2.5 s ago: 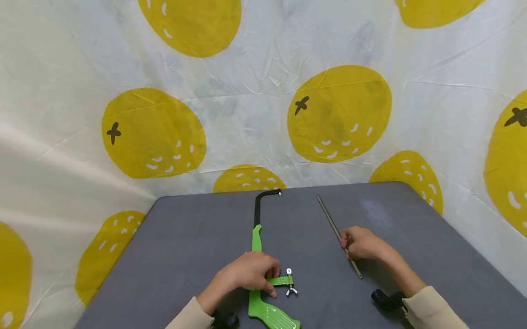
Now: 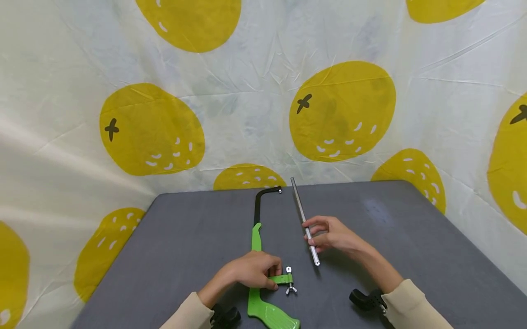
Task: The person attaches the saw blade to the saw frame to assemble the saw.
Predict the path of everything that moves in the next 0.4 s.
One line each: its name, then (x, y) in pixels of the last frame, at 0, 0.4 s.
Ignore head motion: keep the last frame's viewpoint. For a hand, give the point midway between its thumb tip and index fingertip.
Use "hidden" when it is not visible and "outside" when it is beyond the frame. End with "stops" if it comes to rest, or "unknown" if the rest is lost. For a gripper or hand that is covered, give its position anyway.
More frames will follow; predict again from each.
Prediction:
metal saw blade: (305, 221) (294, 223)
right hand: (312, 236) (300, 237)

